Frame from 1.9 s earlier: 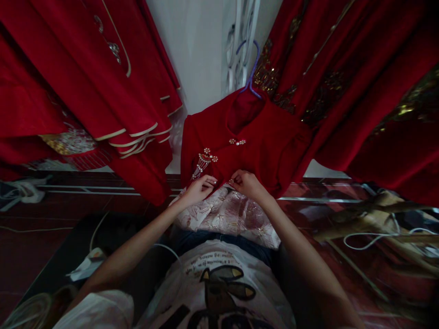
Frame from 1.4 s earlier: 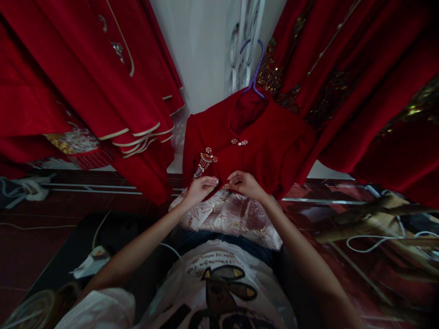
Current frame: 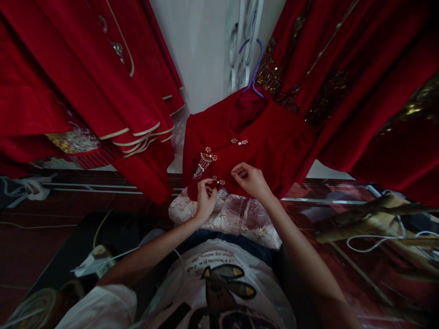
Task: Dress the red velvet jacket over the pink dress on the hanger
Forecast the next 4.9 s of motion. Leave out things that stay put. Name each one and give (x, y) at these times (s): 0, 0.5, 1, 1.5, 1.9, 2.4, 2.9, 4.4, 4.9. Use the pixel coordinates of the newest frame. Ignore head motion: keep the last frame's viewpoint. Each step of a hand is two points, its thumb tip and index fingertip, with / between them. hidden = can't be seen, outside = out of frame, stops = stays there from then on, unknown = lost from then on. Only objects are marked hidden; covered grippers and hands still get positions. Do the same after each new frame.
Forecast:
red velvet jacket: (244, 151) (244, 150) (244, 150) (244, 150) (244, 151) (245, 150) (246, 151) (253, 117) (253, 117)
pink brocade dress: (228, 215) (228, 215) (228, 215) (228, 215) (228, 215) (228, 215) (228, 215) (228, 215) (235, 189)
left hand: (214, 188)/(212, 181) (216, 185)/(215, 179) (219, 184)/(218, 182) (219, 184)/(216, 183) (214, 175)/(213, 173) (214, 158)/(215, 157) (238, 148)/(238, 139) (198, 113)/(198, 103) (197, 120)/(197, 122)
right hand: (234, 174)/(232, 173) (227, 182)/(226, 179) (223, 186)/(223, 183) (223, 185)/(223, 183) (224, 188)/(226, 185) (229, 188)/(231, 185) (234, 188)/(232, 187) (277, 132)/(308, 117) (289, 125)/(308, 116)

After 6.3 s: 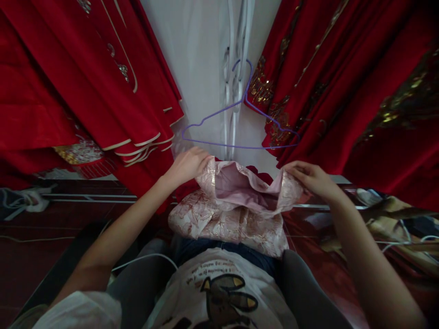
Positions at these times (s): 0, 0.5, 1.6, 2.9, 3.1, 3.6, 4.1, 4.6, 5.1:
red velvet jacket: (187, 190) (187, 190) (187, 190) (187, 190) (187, 190) (189, 182) (188, 181) (180, 144) hidden
pink brocade dress: (233, 208) (234, 207) (232, 202) (232, 197) (232, 197) (232, 198) (231, 197) (233, 197) (236, 200)
left hand: (210, 158)/(207, 160) (216, 155)/(215, 156) (198, 137)/(202, 144) (185, 119)/(194, 131) (201, 152)/(201, 152) (197, 169)/(201, 160) (194, 169)/(192, 168) (190, 108)/(186, 112) (236, 107)/(230, 111)
right hand: (285, 168)/(283, 171) (310, 159)/(309, 159) (284, 125)/(282, 125) (284, 127)/(287, 130) (283, 127)/(286, 131) (282, 128)/(285, 131) (281, 128)/(285, 132) (285, 126)/(289, 131) (282, 128)/(288, 134)

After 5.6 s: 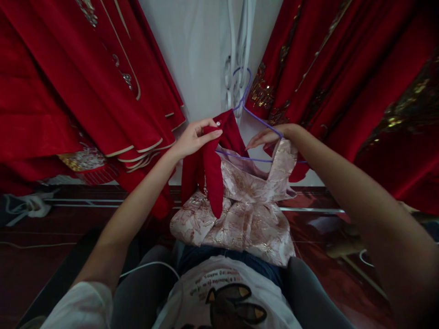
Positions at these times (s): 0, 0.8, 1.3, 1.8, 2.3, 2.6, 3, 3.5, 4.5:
red velvet jacket: (211, 157) (218, 142) (227, 142) (237, 147) (236, 169) (238, 172) (240, 173) (242, 173) (244, 173)
left hand: (223, 132)/(216, 134) (194, 135)/(188, 138) (199, 142)/(193, 144) (221, 164)/(219, 165) (233, 164)/(227, 163) (234, 164)/(233, 161) (237, 165)/(238, 162) (241, 163)/(240, 162) (241, 162)/(240, 164)

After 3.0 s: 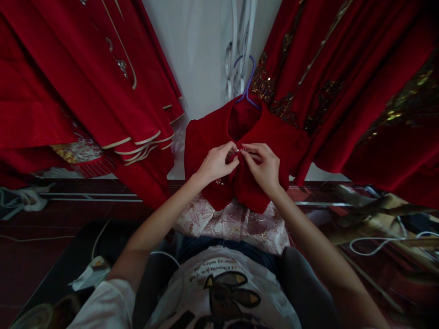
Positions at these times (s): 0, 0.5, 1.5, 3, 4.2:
left hand: (237, 158)/(238, 155) (241, 156)/(240, 155) (241, 155)/(240, 157) (224, 176)/(220, 175) (216, 165)/(213, 160)
right hand: (246, 152)/(241, 146) (247, 153)/(246, 143) (246, 154)/(244, 145) (226, 184)/(231, 176) (219, 162)/(220, 155)

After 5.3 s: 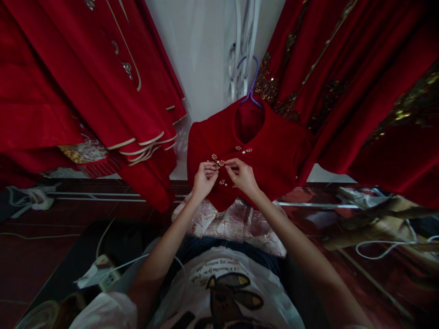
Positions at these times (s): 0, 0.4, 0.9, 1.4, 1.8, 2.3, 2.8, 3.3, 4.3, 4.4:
left hand: (218, 173)/(215, 167) (233, 200)/(232, 185) (233, 196)/(228, 182) (241, 199)/(229, 181) (233, 195)/(227, 184) (230, 196)/(225, 183) (233, 195)/(227, 181) (231, 194)/(227, 180) (227, 188)/(228, 183) (227, 188)/(228, 182)
right hand: (228, 167)/(225, 164) (241, 187)/(239, 185) (238, 190)/(239, 189) (239, 189)/(241, 185) (237, 184)/(238, 183) (238, 183)/(239, 181) (236, 183)/(238, 182) (236, 183)/(236, 182) (233, 183)/(236, 184) (233, 183)/(236, 184)

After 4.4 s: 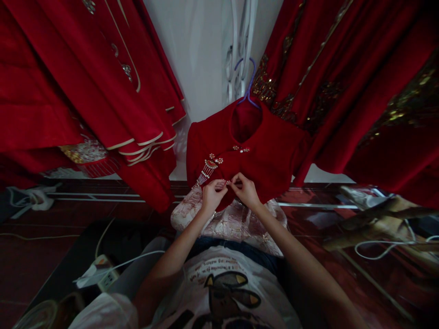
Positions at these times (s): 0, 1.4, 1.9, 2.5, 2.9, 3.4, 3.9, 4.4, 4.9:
red velvet jacket: (244, 159) (245, 159) (243, 159) (244, 160) (245, 161) (244, 160) (245, 135) (247, 131) (248, 126)
left hand: (225, 188)/(226, 182) (225, 187)/(226, 186) (217, 169)/(216, 160) (222, 161)/(224, 160) (243, 153)/(243, 146) (240, 152)/(244, 151) (227, 146)/(224, 154) (217, 146)/(223, 133) (193, 128)/(203, 114)
right hand: (231, 183)/(234, 184) (229, 187)/(232, 186) (233, 192)/(236, 189) (237, 192)/(240, 190) (240, 190)/(239, 189) (249, 162)/(249, 161) (244, 155)/(271, 141) (266, 144)/(289, 128) (289, 129)/(300, 123)

